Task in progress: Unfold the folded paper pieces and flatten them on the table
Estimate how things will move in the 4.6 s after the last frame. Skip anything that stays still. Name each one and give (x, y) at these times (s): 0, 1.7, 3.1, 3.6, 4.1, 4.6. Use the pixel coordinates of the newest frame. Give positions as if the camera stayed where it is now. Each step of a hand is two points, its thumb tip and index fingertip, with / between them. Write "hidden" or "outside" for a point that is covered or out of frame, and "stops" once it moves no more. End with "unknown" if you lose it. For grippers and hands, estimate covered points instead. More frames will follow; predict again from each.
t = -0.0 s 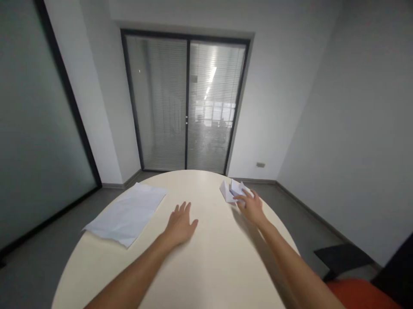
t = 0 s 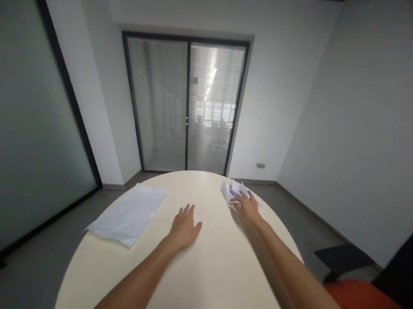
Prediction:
white folded paper: (228, 194) (191, 207) (187, 210) (195, 206) (191, 207) (189, 202)
left hand: (197, 223)/(192, 206) (182, 205)/(189, 204) (183, 209)/(174, 199) (184, 206)/(178, 200) (174, 203)/(176, 202) (170, 204)/(172, 204)
right hand: (238, 203)/(234, 200) (192, 224)/(189, 218) (205, 208)/(204, 208) (215, 205)/(218, 204) (204, 210)/(204, 208) (209, 206)/(207, 212)

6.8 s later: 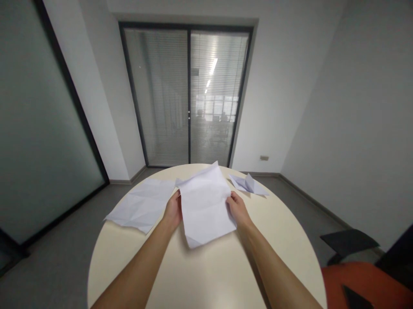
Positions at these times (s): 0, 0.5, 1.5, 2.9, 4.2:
white folded paper: (206, 207) (207, 211) (214, 202) (208, 206) (211, 221)
white folded paper: (239, 184) (239, 184) (239, 184) (232, 181) (224, 200)
left hand: (183, 188)/(189, 184) (194, 198)/(191, 187) (191, 205)/(190, 197) (208, 212)/(204, 205) (209, 207)/(205, 198)
right hand: (227, 200)/(224, 198) (224, 195)/(223, 200) (236, 196)/(233, 195) (249, 185)/(249, 179) (242, 185)/(239, 189)

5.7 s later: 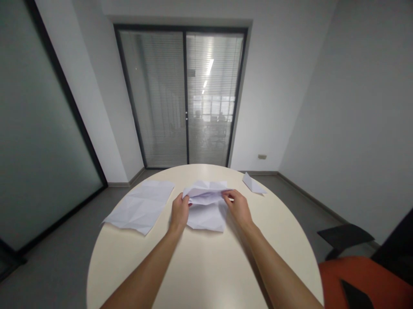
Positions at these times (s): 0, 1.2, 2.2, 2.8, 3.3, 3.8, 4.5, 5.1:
white folded paper: (206, 197) (200, 191) (204, 201) (199, 200) (201, 204) (206, 201) (206, 208) (206, 204)
left hand: (190, 196)/(192, 195) (183, 191)/(189, 186) (177, 191)/(182, 188) (184, 189)/(190, 187) (178, 190)/(185, 188) (188, 190)/(184, 184) (191, 202)/(187, 194) (206, 220)/(203, 211)
right hand: (222, 194)/(221, 195) (220, 198)/(224, 192) (235, 193)/(236, 197) (213, 205)/(214, 192) (222, 195)/(218, 193) (224, 194)/(227, 183) (219, 206)/(219, 198) (214, 214)/(215, 198)

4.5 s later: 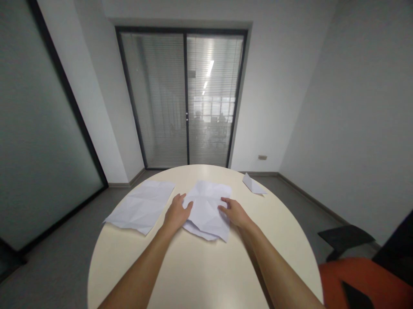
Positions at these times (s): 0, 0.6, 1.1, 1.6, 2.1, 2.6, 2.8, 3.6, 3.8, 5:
white folded paper: (207, 209) (207, 205) (203, 206) (203, 205) (198, 204) (184, 201) stops
white folded paper: (254, 185) (254, 185) (254, 185) (254, 185) (254, 185) (254, 185) (248, 183) (217, 199) (219, 197) (222, 196)
left hand: (192, 203)/(188, 195) (206, 221)/(204, 211) (200, 218)/(196, 208) (211, 233)/(218, 220) (222, 241)/(223, 220) (222, 240)/(221, 219) (221, 240)/(219, 219) (206, 213)/(203, 201) (206, 218)/(203, 203) (206, 212)/(202, 202)
right hand: (219, 206)/(219, 199) (214, 215)/(215, 198) (217, 233)/(213, 205) (224, 211)/(218, 197) (222, 208)/(222, 197) (246, 194)/(244, 189) (256, 196)/(253, 193) (226, 199)/(222, 197) (218, 208)/(220, 200) (219, 206)/(213, 204)

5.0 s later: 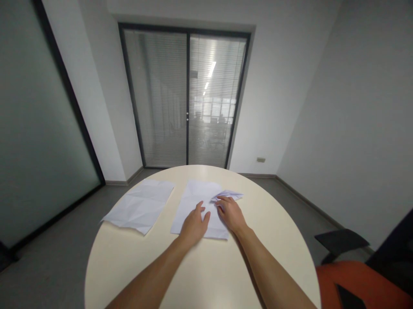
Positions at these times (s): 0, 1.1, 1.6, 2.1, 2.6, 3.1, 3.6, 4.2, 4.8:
white folded paper: (226, 197) (211, 216) (218, 230) (212, 222) (211, 214) (204, 206) (204, 203) (206, 197) (207, 194)
left hand: (207, 213)/(204, 203) (212, 212)/(210, 206) (210, 211)/(215, 213) (199, 199)/(200, 210) (201, 201)/(197, 194) (187, 194)/(187, 197) (186, 193)/(185, 196) (183, 194)/(186, 195) (184, 189)/(191, 193)
right hand: (220, 207)/(214, 205) (212, 203)/(212, 205) (224, 198)/(222, 197) (212, 216)/(214, 195) (220, 207)/(216, 216) (220, 210)/(220, 210) (219, 207)/(218, 212) (230, 198)/(226, 202) (236, 195)/(228, 192)

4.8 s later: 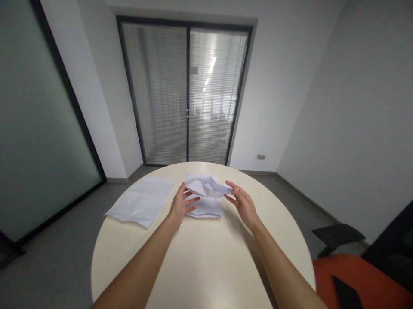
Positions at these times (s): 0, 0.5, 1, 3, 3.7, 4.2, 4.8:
white folded paper: (207, 187) (212, 194) (211, 199) (207, 187) (207, 205) (209, 206) (210, 207)
left hand: (185, 183)/(191, 188) (197, 190)/(200, 189) (199, 191)/(203, 188) (184, 183)/(183, 180) (180, 202)/(179, 187) (200, 218)/(204, 213) (208, 230)/(209, 215)
right hand: (235, 188)/(228, 187) (236, 188)/(229, 184) (227, 198)/(226, 183) (222, 201)/(225, 186) (213, 221)/(212, 215) (227, 196)/(227, 199) (228, 203)/(224, 199)

